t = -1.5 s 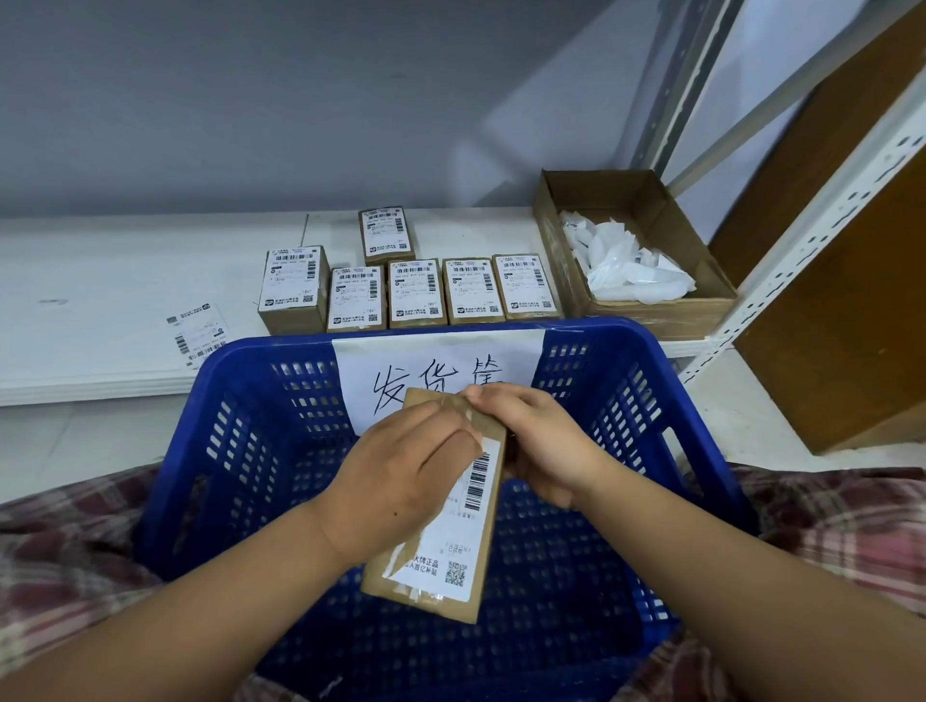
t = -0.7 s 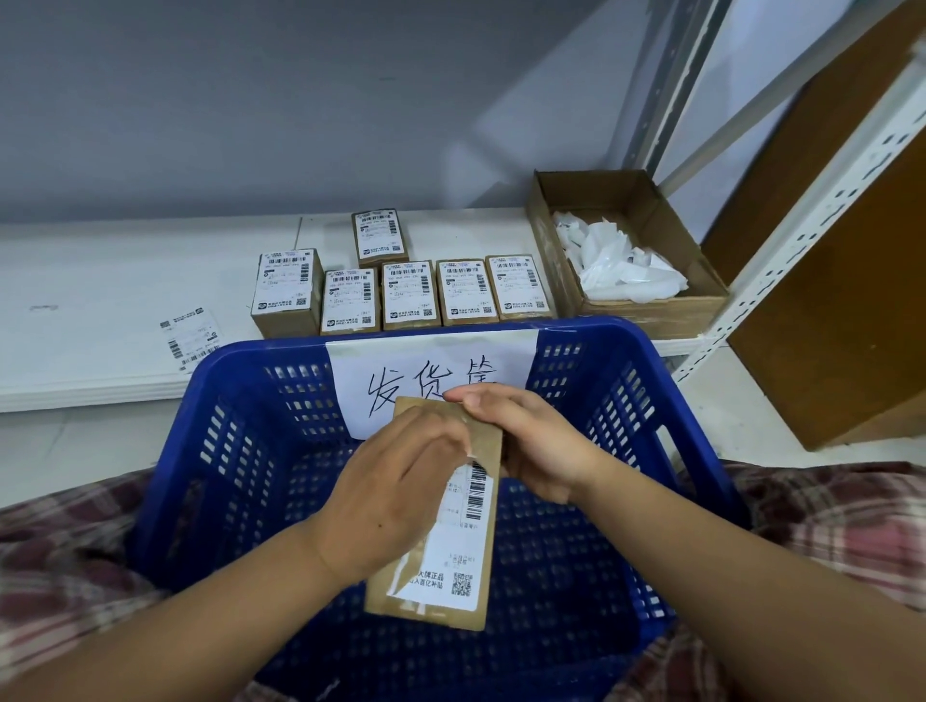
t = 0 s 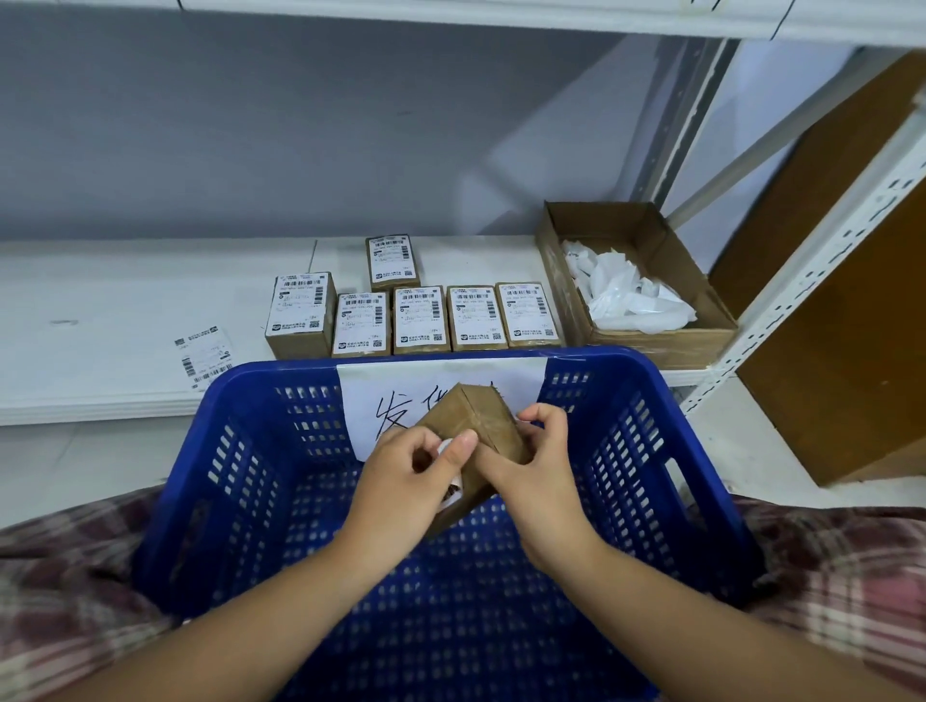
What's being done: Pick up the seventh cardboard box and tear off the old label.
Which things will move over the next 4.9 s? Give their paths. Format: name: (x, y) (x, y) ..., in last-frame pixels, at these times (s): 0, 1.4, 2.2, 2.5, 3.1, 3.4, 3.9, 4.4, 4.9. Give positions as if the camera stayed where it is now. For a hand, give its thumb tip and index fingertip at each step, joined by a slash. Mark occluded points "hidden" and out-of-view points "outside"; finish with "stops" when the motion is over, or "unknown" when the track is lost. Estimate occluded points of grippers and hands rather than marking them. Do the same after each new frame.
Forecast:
small taped cardboard box: (466, 449) (437, 444) (445, 443) (448, 446) (453, 435) (466, 435) (465, 427) (461, 430) (458, 420)
old torn shipping label: (449, 475) (436, 459) (426, 451) (415, 448) (403, 428) (421, 429) (420, 429) (420, 425) (412, 423)
left hand: (472, 433)/(447, 472) (438, 417)/(433, 448) (415, 399)/(413, 435) (412, 389)/(412, 422) (376, 378)/(396, 379) (331, 381)/(383, 407) (446, 440)/(423, 437) (428, 428)/(426, 418) (413, 409)/(417, 416)
right hand: (455, 444)/(509, 416) (475, 446)/(471, 395) (488, 436)/(476, 390) (492, 438)/(475, 389) (489, 425)/(488, 380) (496, 419)/(505, 389) (483, 426)/(510, 376) (479, 431)/(507, 381) (481, 423)/(503, 373)

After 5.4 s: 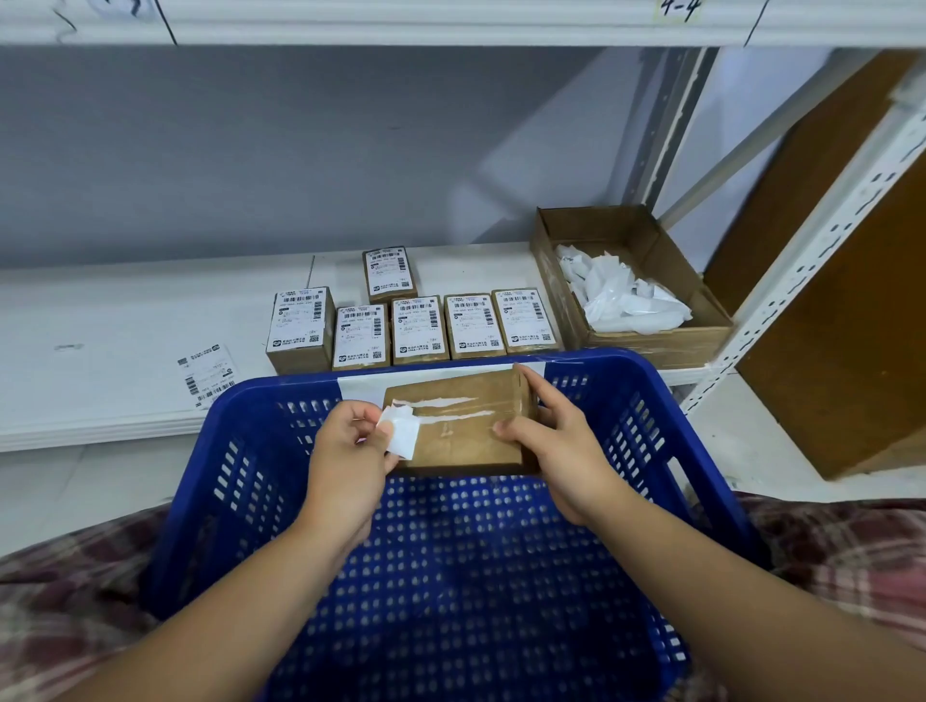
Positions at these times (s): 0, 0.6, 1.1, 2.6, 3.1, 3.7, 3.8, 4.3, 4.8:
small taped cardboard box: (460, 421) (467, 429) (465, 432) (485, 420) (501, 407) (494, 407) (500, 410) (499, 432) (505, 431)
old torn shipping label: (399, 430) (399, 436) (391, 425) (408, 454) (419, 431) (403, 424) (410, 419) (422, 459) (456, 482)
left hand: (384, 420)/(388, 417) (382, 429)/(386, 419) (424, 439)/(387, 402) (396, 441)/(394, 449) (408, 415)/(420, 410) (359, 405)/(451, 420) (353, 396)/(452, 428) (401, 402)/(417, 404) (461, 464)/(478, 445)
right hand: (493, 428)/(505, 364) (508, 422)/(506, 369) (492, 426)/(501, 372) (518, 400)/(534, 364) (547, 377)/(550, 355) (542, 373)/(554, 364) (548, 375)/(560, 368) (524, 389)/(546, 370) (549, 371)/(550, 369)

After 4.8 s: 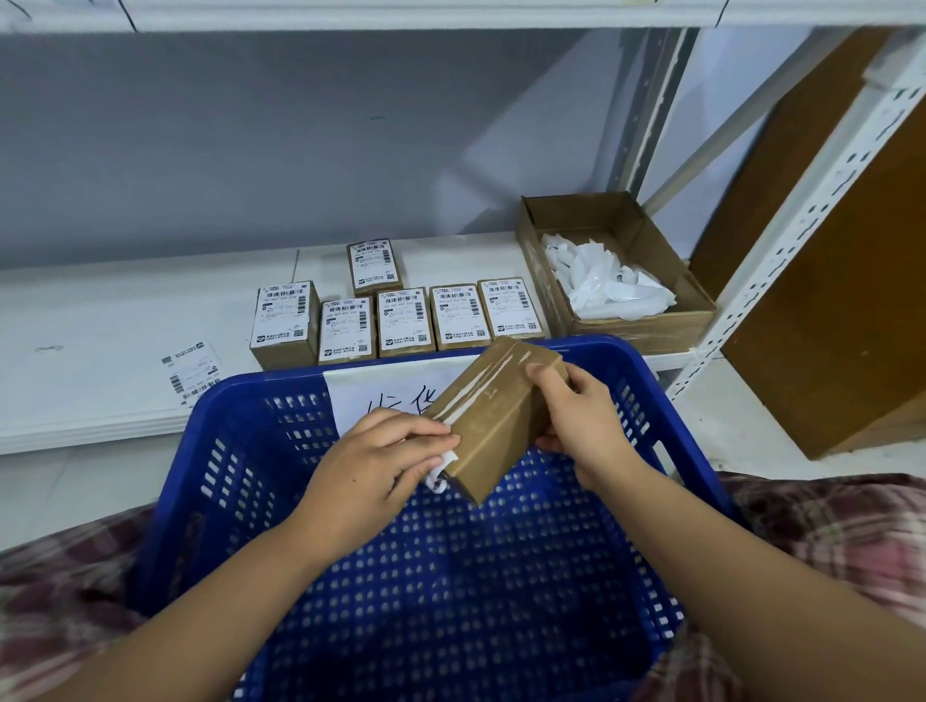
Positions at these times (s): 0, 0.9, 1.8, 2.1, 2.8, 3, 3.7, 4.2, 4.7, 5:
small taped cardboard box: (489, 418) (486, 411) (465, 394) (452, 349) (440, 328) stops
old torn shipping label: (438, 469) (406, 442) (333, 388) (375, 355) (389, 340) (394, 344) (487, 325) (608, 301) hidden hidden
left hand: (443, 451)/(460, 432) (380, 399)/(402, 411) (338, 385)/(329, 375) (370, 353)/(368, 344) (373, 330)/(398, 359) (393, 336)/(384, 315) (436, 336)/(439, 310) (450, 371)/(466, 363) (451, 398)/(467, 398) (441, 385)/(458, 385)
right hand: (530, 357)/(533, 356) (535, 360)/(525, 363) (489, 339)/(500, 354) (473, 297)/(483, 308) (463, 280)/(467, 291) (454, 288)/(447, 291) (493, 324)/(501, 319) (611, 300)/(612, 295) (564, 324)/(594, 317) (582, 325)/(584, 311)

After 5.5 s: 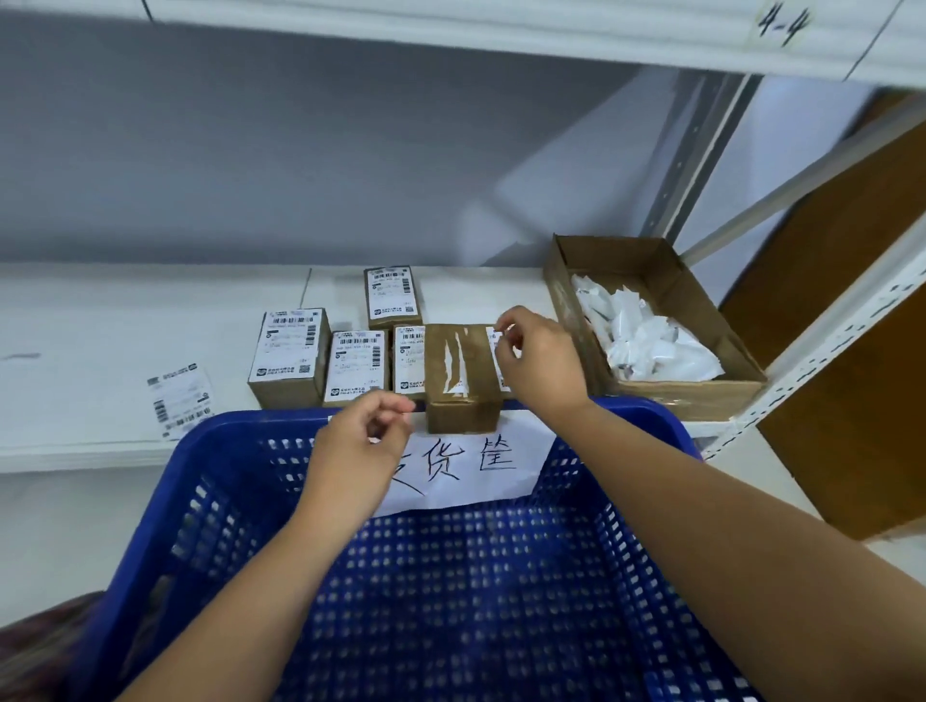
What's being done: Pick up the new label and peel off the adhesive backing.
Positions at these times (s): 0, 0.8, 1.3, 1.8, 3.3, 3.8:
new shipping label: (182, 400) (182, 400) (158, 413) (212, 305) (486, 511) (495, 512)
left hand: (404, 412)/(418, 409) (184, 412)/(186, 423) (157, 440)/(116, 455) (178, 336)/(186, 326) (404, 426)/(423, 431) (401, 446)/(422, 459)
right hand: (505, 336)/(497, 330) (279, 395)/(270, 400) (293, 407)/(284, 414) (300, 374)/(288, 374) (501, 469)/(491, 473) (507, 469)/(494, 475)

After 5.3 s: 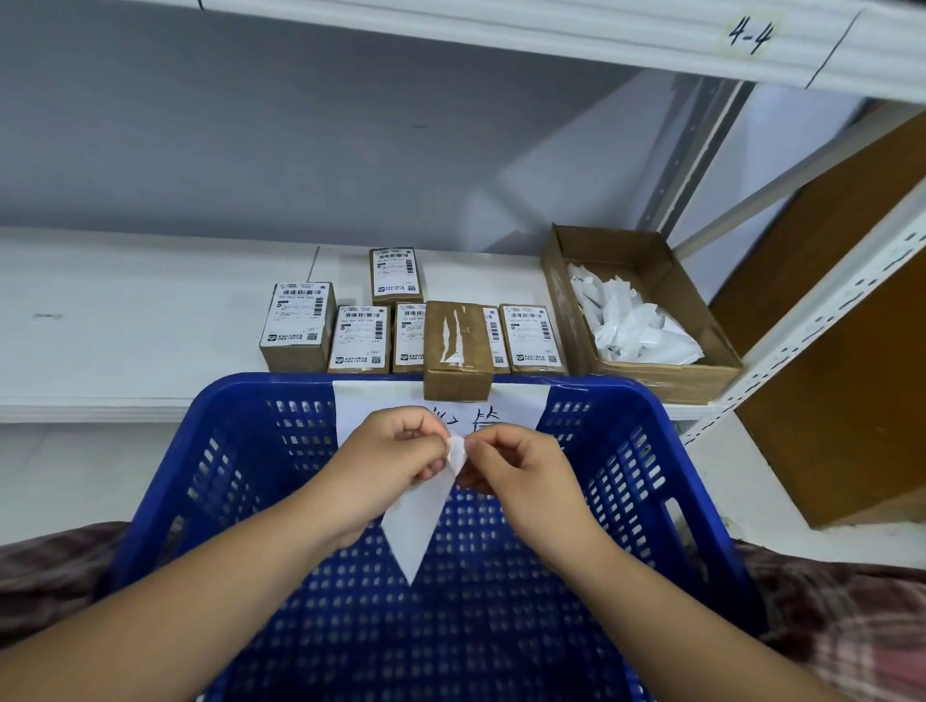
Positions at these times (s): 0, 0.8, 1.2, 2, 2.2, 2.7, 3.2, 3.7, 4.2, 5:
new shipping label: (422, 507) (496, 392) (543, 421) (460, 376) (462, 375) (410, 368) (478, 349) (499, 347) (499, 354) (490, 368)
white label backing paper: (415, 514) (382, 399) (374, 486) (419, 496) (422, 496) (509, 422) (629, 328) (648, 313) (628, 329) (641, 331)
left hand: (440, 442)/(457, 452) (328, 376)/(344, 365) (441, 397)/(430, 388) (438, 410)/(457, 396) (447, 415)/(459, 391) (394, 377)/(403, 366) (453, 350)/(466, 347) (478, 352)/(489, 344) (476, 359)/(489, 352) (465, 367)/(479, 364)
right hand: (469, 441)/(449, 456) (567, 410)/(550, 414) (562, 406)/(546, 404) (455, 433)/(456, 404) (427, 470)/(436, 439) (531, 408)/(517, 408) (628, 350)/(625, 333) (605, 334)/(639, 309) (624, 350)/(636, 357) (584, 364)/(621, 366)

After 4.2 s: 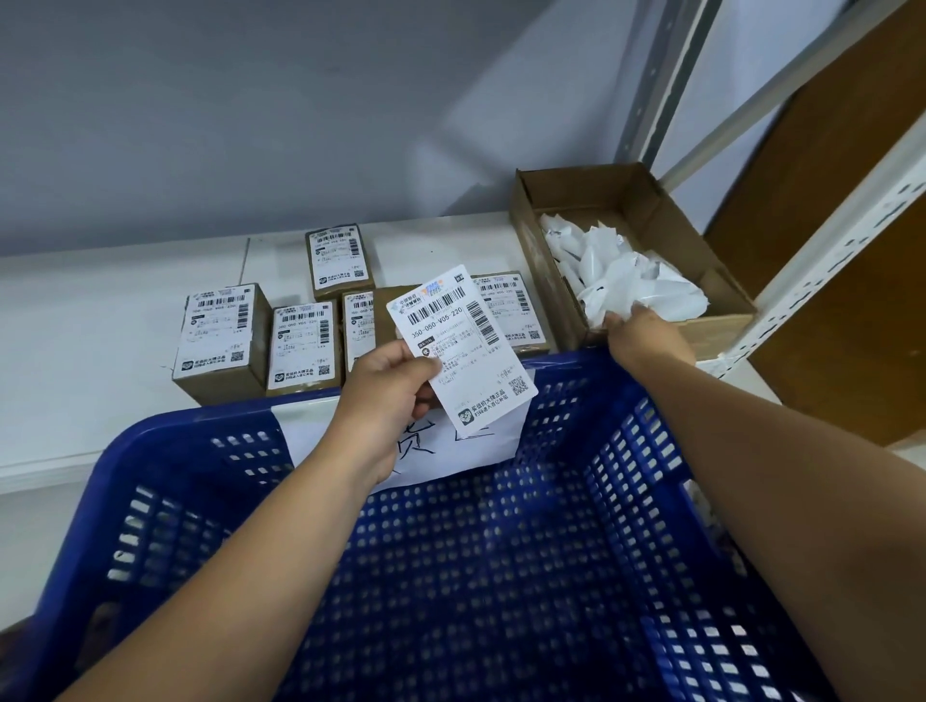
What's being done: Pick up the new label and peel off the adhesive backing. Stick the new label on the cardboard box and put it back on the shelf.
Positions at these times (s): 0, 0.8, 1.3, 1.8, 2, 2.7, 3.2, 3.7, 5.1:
small taped cardboard box: (386, 313) (386, 313) (386, 313) (386, 313) (386, 313) (403, 350) (363, 443) (339, 669) (288, 645)
new shipping label: (462, 350) (453, 370) (447, 369) (432, 350) (449, 311) (446, 292) (414, 323) (429, 423) (413, 489)
left hand: (433, 360)/(448, 352) (422, 372)/(438, 368) (416, 366)/(430, 364) (398, 335)/(406, 352) (341, 319)/(348, 313) (373, 318)/(386, 343) (357, 369)/(342, 364) (346, 466)/(323, 424) (337, 467)/(339, 428)
right hand: (617, 312)/(632, 317) (572, 335)/(616, 330) (525, 305)/(519, 313) (456, 350)/(455, 349) (472, 326)/(466, 325) (460, 322)/(450, 313) (448, 347)/(435, 347) (470, 446)/(447, 449) (455, 476)/(434, 500)

